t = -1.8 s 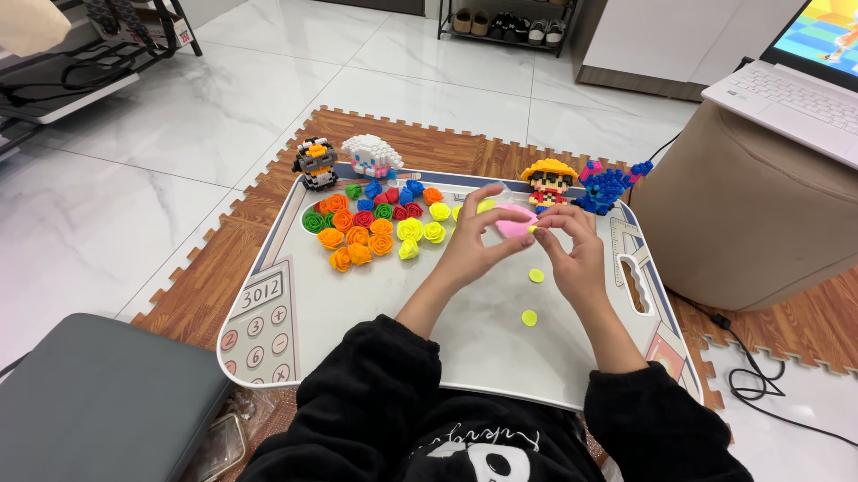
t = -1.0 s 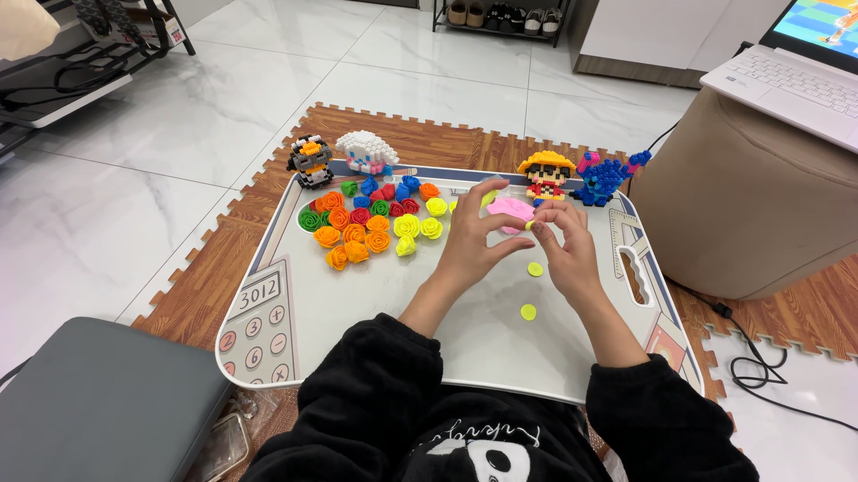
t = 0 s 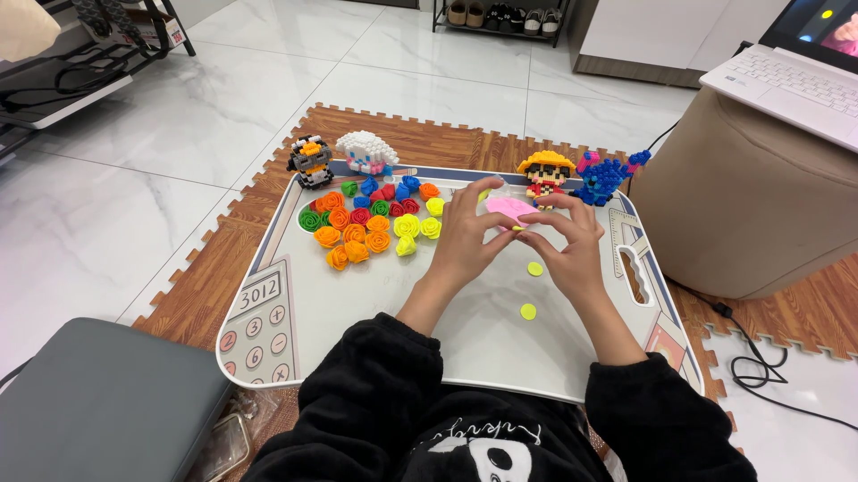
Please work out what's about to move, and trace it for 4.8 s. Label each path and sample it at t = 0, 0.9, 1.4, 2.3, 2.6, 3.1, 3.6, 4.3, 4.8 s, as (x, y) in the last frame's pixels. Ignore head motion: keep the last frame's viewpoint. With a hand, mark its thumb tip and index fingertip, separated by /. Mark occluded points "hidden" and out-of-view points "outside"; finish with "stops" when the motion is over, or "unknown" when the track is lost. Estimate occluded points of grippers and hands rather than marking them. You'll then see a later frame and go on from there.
yellow clay lump: (483, 195) (489, 199) (484, 198) (491, 202) (485, 201) (488, 210) (513, 226) (510, 235) (507, 232)
small yellow clay disc: (517, 228) (522, 228) (524, 228) (524, 232) (523, 230) (556, 256) stops
left hand: (519, 232)/(515, 227) (525, 240)/(518, 233) (525, 233)/(518, 227) (537, 242)/(527, 230) (530, 235)/(524, 229) (500, 213)/(510, 194) (521, 237)/(518, 212) (523, 240)/(520, 237) (522, 236)/(523, 241)
right hand: (514, 231)/(517, 218) (522, 231)/(522, 227) (519, 231)/(525, 208) (526, 225)/(528, 226) (527, 230)/(530, 212) (563, 258)/(564, 254) (540, 239)/(540, 216) (525, 247)/(527, 231) (531, 235)/(526, 234)

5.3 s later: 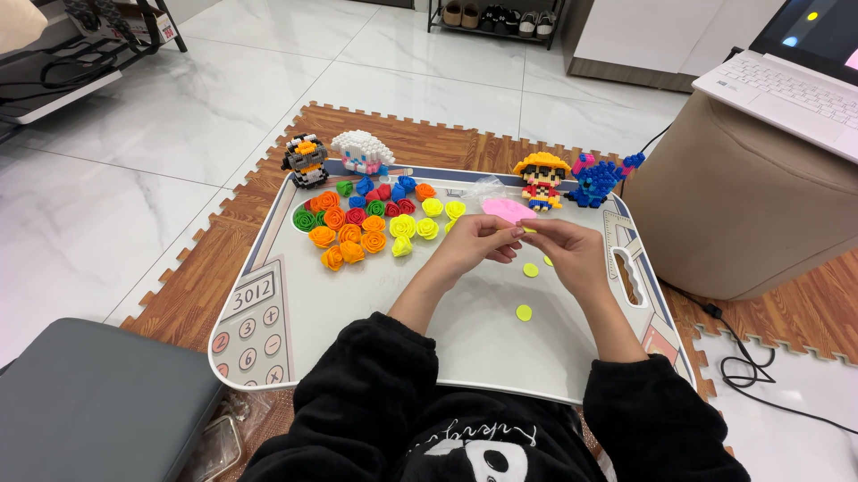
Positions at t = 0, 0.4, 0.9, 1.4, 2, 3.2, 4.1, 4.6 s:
yellow clay lump: (523, 230) (520, 236) hidden hidden (488, 210) (489, 203) stops
small yellow clay disc: hidden hidden (544, 228) (539, 231) hidden (473, 246) (473, 243) (500, 233)
left hand: (518, 234)/(519, 236) (522, 232)/(525, 239) (512, 224)/(513, 231) (509, 220)/(511, 225) (487, 201)/(493, 194) (424, 188)/(493, 192) (417, 183)/(481, 184) (478, 188)/(494, 177)
right hand: (531, 238)/(527, 222) (536, 229)/(527, 226) (531, 232)/(532, 224) (529, 236)/(530, 225) (522, 233)/(520, 237) (477, 252)/(467, 237) (475, 247)/(472, 241) (499, 234)/(504, 232)

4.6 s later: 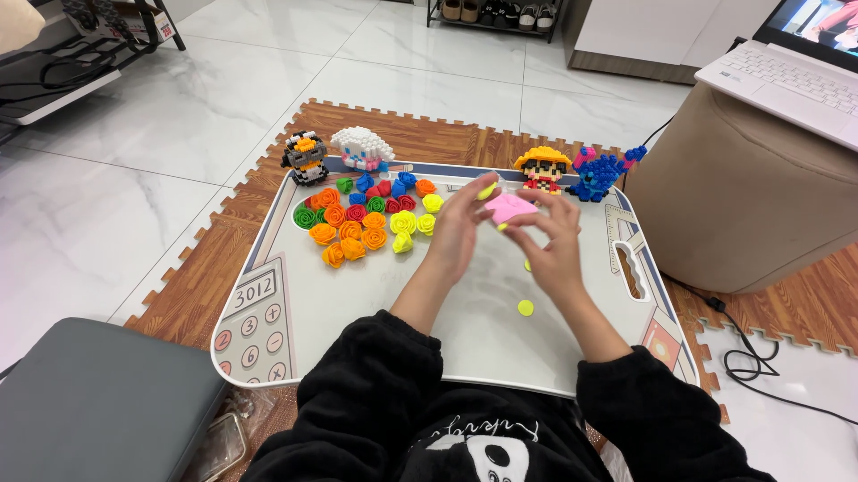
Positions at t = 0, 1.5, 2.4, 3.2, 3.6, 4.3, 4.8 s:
small yellow clay disc: (501, 226) (532, 220) (533, 219) (531, 220) (532, 216) (525, 220) (526, 220)
left hand: (478, 181)/(494, 170) (536, 235)/(532, 222) (531, 230)/(528, 223) stops
right hand: (501, 228)/(505, 225) (531, 215)/(531, 221) (532, 218)/(528, 202) (527, 219)/(528, 215) (529, 215)/(530, 199) (524, 222)/(524, 214) (538, 218)/(533, 215)

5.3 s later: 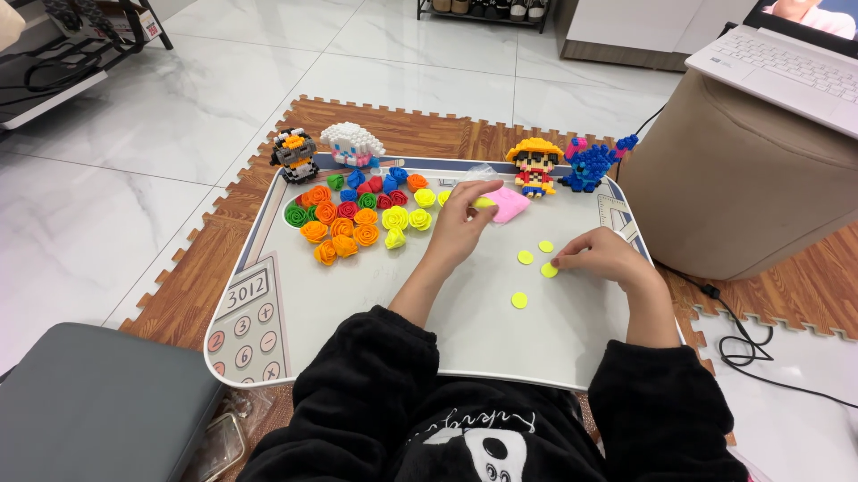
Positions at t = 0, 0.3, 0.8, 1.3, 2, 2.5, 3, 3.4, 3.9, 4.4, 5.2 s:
yellow clay lump: (484, 204) (502, 213) (509, 221) (516, 229) hidden hidden (511, 234) (520, 223) (471, 203) (478, 205) (488, 200)
left hand: (495, 209)/(502, 180) (509, 221)/(508, 202) (517, 237)/(517, 220) (516, 223)/(518, 203) (500, 213)/(502, 203) (505, 218)/(511, 210) (519, 220)/(524, 227) (515, 223)/(516, 225) (490, 198)/(493, 198) (492, 204)/(496, 195) (431, 184)/(486, 186)
right hand: (557, 263)/(561, 261) (565, 242)/(560, 243) (526, 240)/(519, 228) (527, 222)/(521, 222) (532, 223)/(538, 212) (539, 213)/(535, 201) (521, 224)/(523, 209) (522, 228)/(521, 215) (545, 213)/(544, 202) (545, 210)/(534, 202) (465, 250)/(462, 244)

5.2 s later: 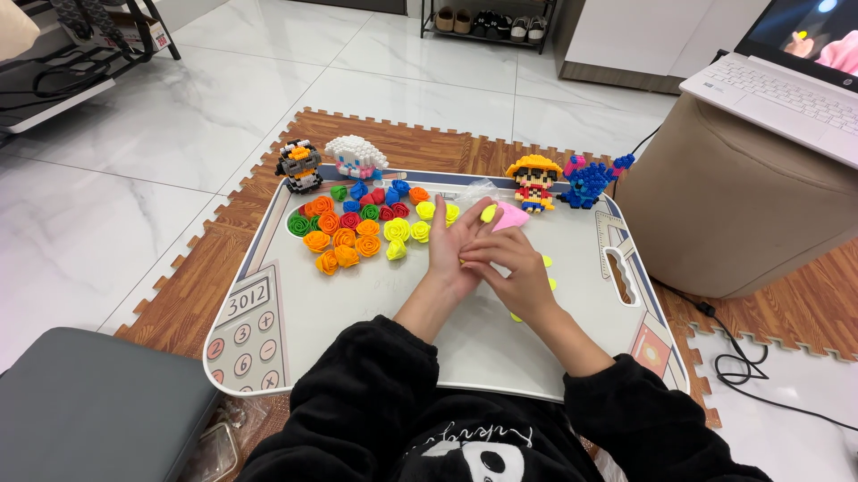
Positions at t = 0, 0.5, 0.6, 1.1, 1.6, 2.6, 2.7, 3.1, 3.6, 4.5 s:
yellow clay lump: (488, 213) (481, 210) (476, 212) (472, 211) (480, 212) (479, 195) (481, 195) stops
small yellow clay disc: hidden (462, 246) (462, 246) (463, 247) (478, 247) (516, 232) stops
left hand: (433, 196)/(486, 199) (421, 194)/(476, 203) (415, 193)/(472, 201) (412, 190)/(462, 194) (451, 183)/(494, 187) (516, 234)/(512, 226) (516, 237)/(513, 228) (519, 235)/(515, 227) stops
right hand: (465, 261)/(462, 255) (465, 263)/(456, 236) (462, 272)/(450, 253) (468, 259)/(462, 249) (480, 252)/(480, 244) (519, 234)/(518, 230) (517, 233)/(515, 229) (521, 230)/(518, 230) (516, 229)/(514, 235) (518, 235)/(518, 220)

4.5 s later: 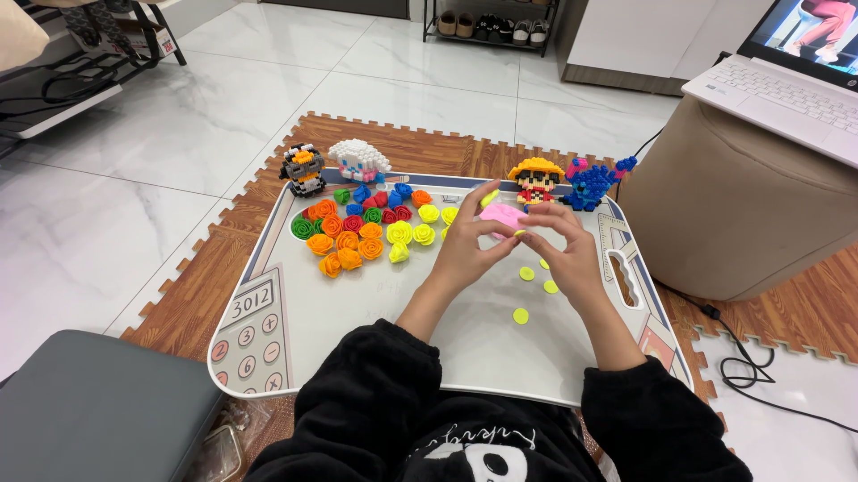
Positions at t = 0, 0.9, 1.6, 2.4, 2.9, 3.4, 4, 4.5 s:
yellow clay lump: (488, 197) (492, 200) (489, 200) (491, 202) (487, 204) (497, 224) (493, 225) (489, 226)
small yellow clay disc: (519, 233) (521, 234) (519, 231) (518, 235) (530, 234) (534, 246) (530, 248) (526, 249)
left hand: (522, 239)/(519, 233) (529, 243)/(524, 230) (524, 235)/(522, 227) (527, 246)/(522, 230) (526, 243)/(519, 216) (504, 233)/(505, 208) (510, 234)/(518, 242) (506, 229)/(509, 233)
right hand: (519, 235)/(520, 219) (522, 229)/(521, 230) (521, 231)/(522, 221) (520, 234)/(522, 229) (534, 234)/(536, 229) (541, 248)/(541, 243) (520, 240)/(516, 227) (534, 223)/(528, 220)

